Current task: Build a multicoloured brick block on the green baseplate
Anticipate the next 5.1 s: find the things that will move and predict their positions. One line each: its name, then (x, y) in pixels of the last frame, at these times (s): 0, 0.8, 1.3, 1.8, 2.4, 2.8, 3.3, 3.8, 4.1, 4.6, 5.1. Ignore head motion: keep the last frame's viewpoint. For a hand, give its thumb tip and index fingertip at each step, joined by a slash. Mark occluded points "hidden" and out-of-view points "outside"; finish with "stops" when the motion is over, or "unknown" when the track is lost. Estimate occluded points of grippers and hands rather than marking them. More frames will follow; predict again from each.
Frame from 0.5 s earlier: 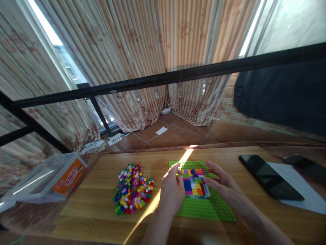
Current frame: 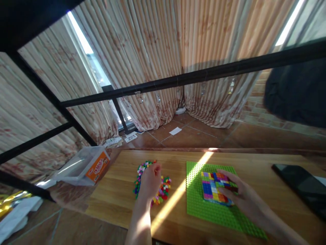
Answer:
small red brick: hidden hidden hidden hidden hidden (208, 185) (231, 176) (229, 185) (224, 185) stops
left hand: (159, 170)/(163, 168) (149, 194)/(154, 189) (152, 190)/(154, 186) (151, 185)/(153, 184) (205, 186)/(204, 178) (214, 190)/(210, 183) (197, 183)/(198, 179) (195, 182)/(196, 179) (195, 183)/(197, 179) stops

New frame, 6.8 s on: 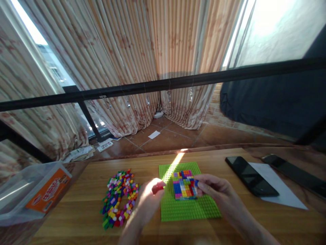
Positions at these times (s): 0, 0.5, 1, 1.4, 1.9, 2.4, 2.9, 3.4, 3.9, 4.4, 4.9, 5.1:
left hand: (164, 192)/(167, 189) (147, 195)/(152, 194) (179, 193)/(185, 188) (190, 188)/(192, 194) (189, 186)/(192, 193) (168, 176)/(172, 180) (135, 188)/(141, 184) (146, 196)/(150, 197) (182, 186)/(185, 187) (189, 185)/(192, 186) (188, 185)/(189, 184) (188, 184)/(189, 185)
right hand: (199, 184)/(195, 181) (198, 190)/(197, 191) (196, 189)/(196, 190) (196, 190)/(197, 188) (196, 189)/(197, 187) (200, 183)/(201, 186) (197, 184)/(197, 187) (197, 184)/(197, 186) (196, 180)/(197, 183) (198, 180)/(198, 184) (193, 182)/(193, 181) (191, 181)/(191, 179)

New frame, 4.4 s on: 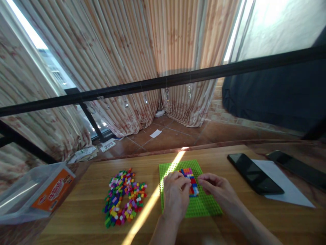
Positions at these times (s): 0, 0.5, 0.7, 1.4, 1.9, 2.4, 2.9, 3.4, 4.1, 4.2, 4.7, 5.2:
small lime brick: hidden hidden hidden hidden hidden hidden hidden (175, 179) (188, 180) stops
left hand: (190, 183)/(193, 185) (188, 184)/(189, 183) (188, 183)/(189, 183) (188, 183)/(190, 185) (154, 177)/(159, 175) (144, 187)/(146, 185) (148, 184)/(152, 184) (172, 182)/(176, 183) (187, 185)/(190, 183) stops
right hand: (198, 179)/(198, 183) (193, 180)/(193, 179) (192, 180)/(192, 177) (192, 180)/(191, 177) (197, 175)/(196, 175) (194, 178)/(193, 177) (194, 177)/(192, 176) (194, 177)/(192, 176) (193, 178)/(191, 176) (191, 180)/(190, 174) stops

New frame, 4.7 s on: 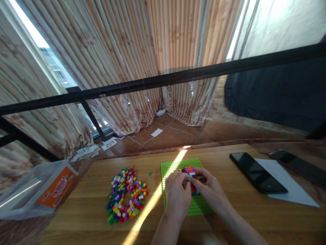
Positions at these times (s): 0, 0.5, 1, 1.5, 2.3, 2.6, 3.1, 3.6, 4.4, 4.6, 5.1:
small green brick: (150, 174) (150, 174) (150, 174) (163, 175) (188, 178) (188, 178) (188, 178) hidden hidden hidden hidden
left hand: (187, 184)/(191, 180) (188, 183)/(191, 180) (148, 177)/(150, 169) (151, 177)/(155, 177) (186, 183)/(190, 182) (186, 184)/(189, 184) (185, 184)/(188, 184) (184, 184)/(187, 184) (184, 183)/(187, 183) (171, 177)/(176, 178) (139, 189)/(143, 186)
right hand: (193, 178)/(192, 171) (192, 178)/(191, 171) (196, 174)/(196, 171) (196, 173)/(194, 172) (196, 173)/(194, 171) (196, 173)/(194, 171) (194, 175)/(192, 172) (191, 179)/(193, 169) (191, 177)/(194, 168) (196, 173)/(199, 167) (195, 174)/(196, 169)

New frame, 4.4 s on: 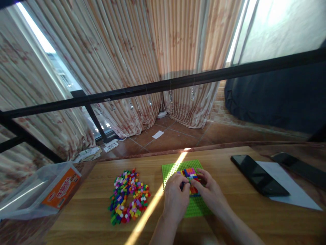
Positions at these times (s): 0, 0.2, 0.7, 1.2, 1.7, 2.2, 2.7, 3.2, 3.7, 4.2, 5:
left hand: (186, 185)/(189, 185) (173, 179)/(177, 180) (141, 190)/(146, 187) (147, 194)/(152, 195) (186, 187)/(193, 187) (193, 188)/(198, 179) (193, 187)/(198, 177) (193, 188)/(196, 175) (193, 188)/(196, 174) (193, 186)/(196, 173) (157, 175)/(159, 166)
right hand: (193, 179)/(196, 170) (198, 175)/(200, 169) (196, 176)/(198, 171) (196, 175)/(196, 171) (197, 175)/(197, 171) (198, 176)/(197, 172) (197, 176)/(196, 172) (197, 177)/(196, 173) (196, 179)/(195, 173) (196, 182)/(194, 173) (202, 176)/(201, 172)

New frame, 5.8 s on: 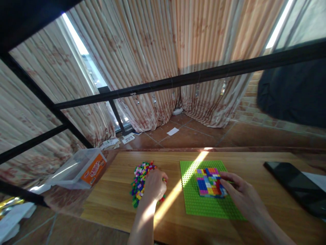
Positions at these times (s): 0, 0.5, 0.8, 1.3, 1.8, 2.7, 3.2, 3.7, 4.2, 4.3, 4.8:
left hand: (163, 182)/(167, 181) (177, 177)/(181, 179) (208, 185)/(214, 188) (215, 185)/(219, 188) (212, 186)/(215, 178) (212, 186)/(216, 177) (176, 170)/(177, 165) (162, 183)/(165, 183) (163, 182)/(166, 184) (167, 179)/(170, 181) (206, 184)/(210, 186)

